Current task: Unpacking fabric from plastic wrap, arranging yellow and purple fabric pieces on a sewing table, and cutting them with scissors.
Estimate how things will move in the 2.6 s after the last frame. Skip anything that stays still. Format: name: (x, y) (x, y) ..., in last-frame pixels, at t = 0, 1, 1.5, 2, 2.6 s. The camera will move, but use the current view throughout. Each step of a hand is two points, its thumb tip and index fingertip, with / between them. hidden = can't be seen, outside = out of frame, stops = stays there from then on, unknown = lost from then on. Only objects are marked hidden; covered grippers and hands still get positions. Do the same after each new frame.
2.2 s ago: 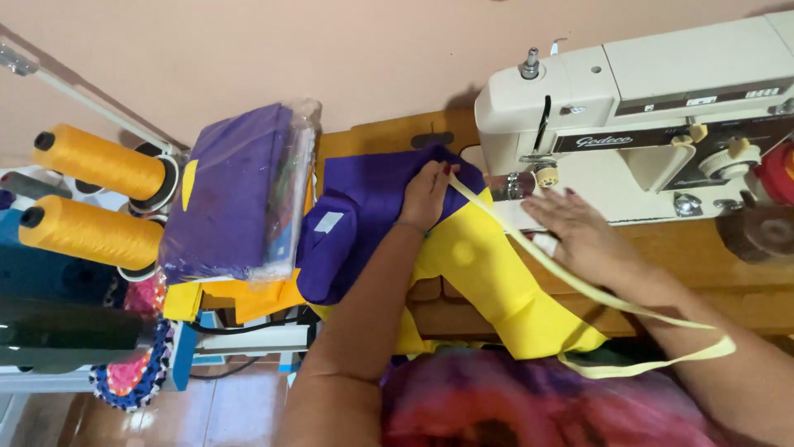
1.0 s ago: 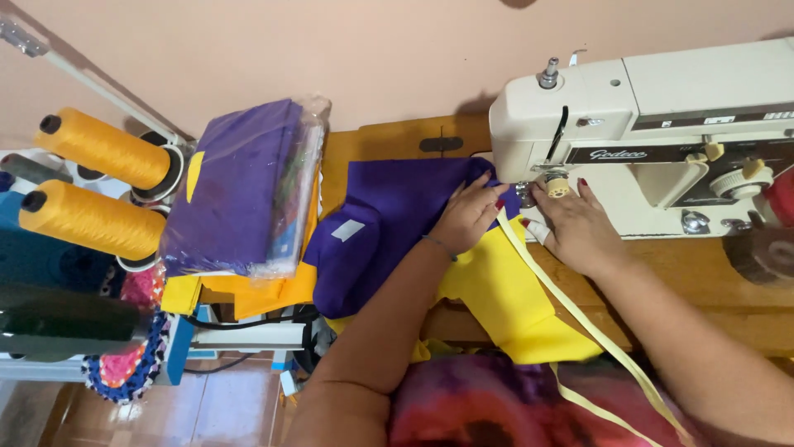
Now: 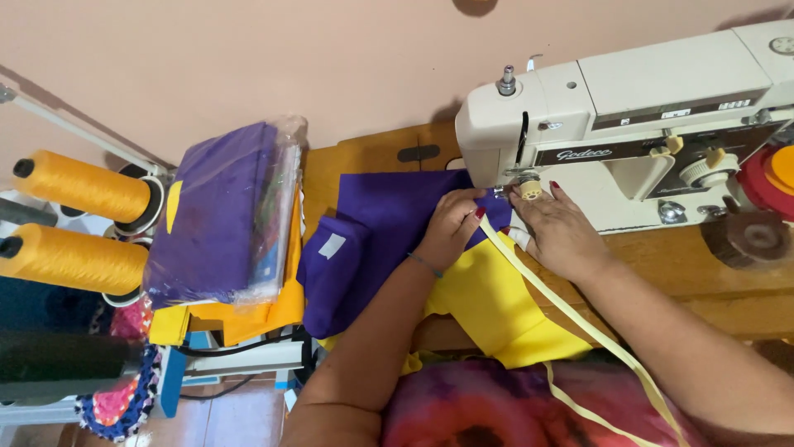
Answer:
purple and yellow fabric garment: (428, 242) (427, 244) (431, 273) (433, 282) (430, 285)
pale yellow ribbon strip: (608, 344) (611, 348) (642, 395) (635, 396) (608, 365)
left hand: (481, 211)/(478, 221) (482, 212)/(482, 223) (466, 218)/(469, 218) (475, 227)/(476, 229) (495, 249)/(493, 218)
right hand: (512, 239)/(512, 201) (520, 216)/(529, 189) (521, 261)/(493, 238) (505, 251)/(500, 239) (502, 317)/(496, 306)

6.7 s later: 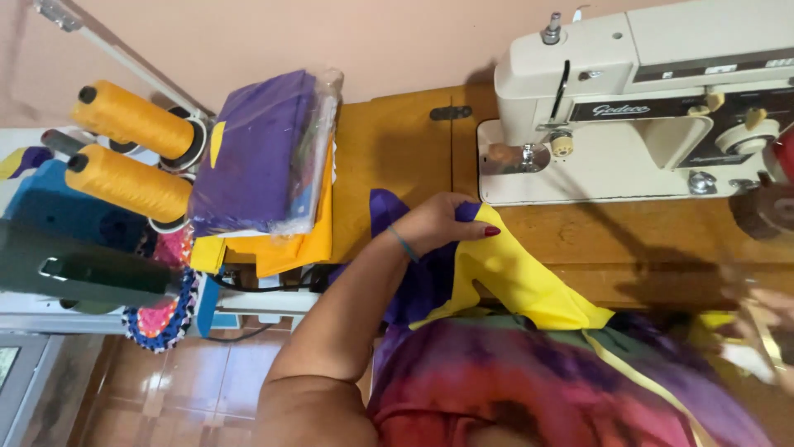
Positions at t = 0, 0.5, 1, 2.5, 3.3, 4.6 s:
purple and yellow fabric garment: (465, 258) (454, 289) (448, 295) (440, 287) stops
pale yellow ribbon strip: (639, 380) (633, 371) (628, 371) (619, 362) stops
gold-handled scissors: (759, 325) (529, 261) (519, 272) (515, 269) stops
left hand: (498, 231)/(488, 227) (463, 262)/(470, 253) (464, 263)/(469, 259) (454, 262)/(462, 251) (457, 260)/(465, 251) (449, 256)/(459, 247)
right hand: (702, 351)/(716, 288) (559, 318)/(555, 258) (544, 331)/(542, 269) (537, 322)/(537, 274) (545, 305)/(538, 270) (543, 311)/(539, 277)

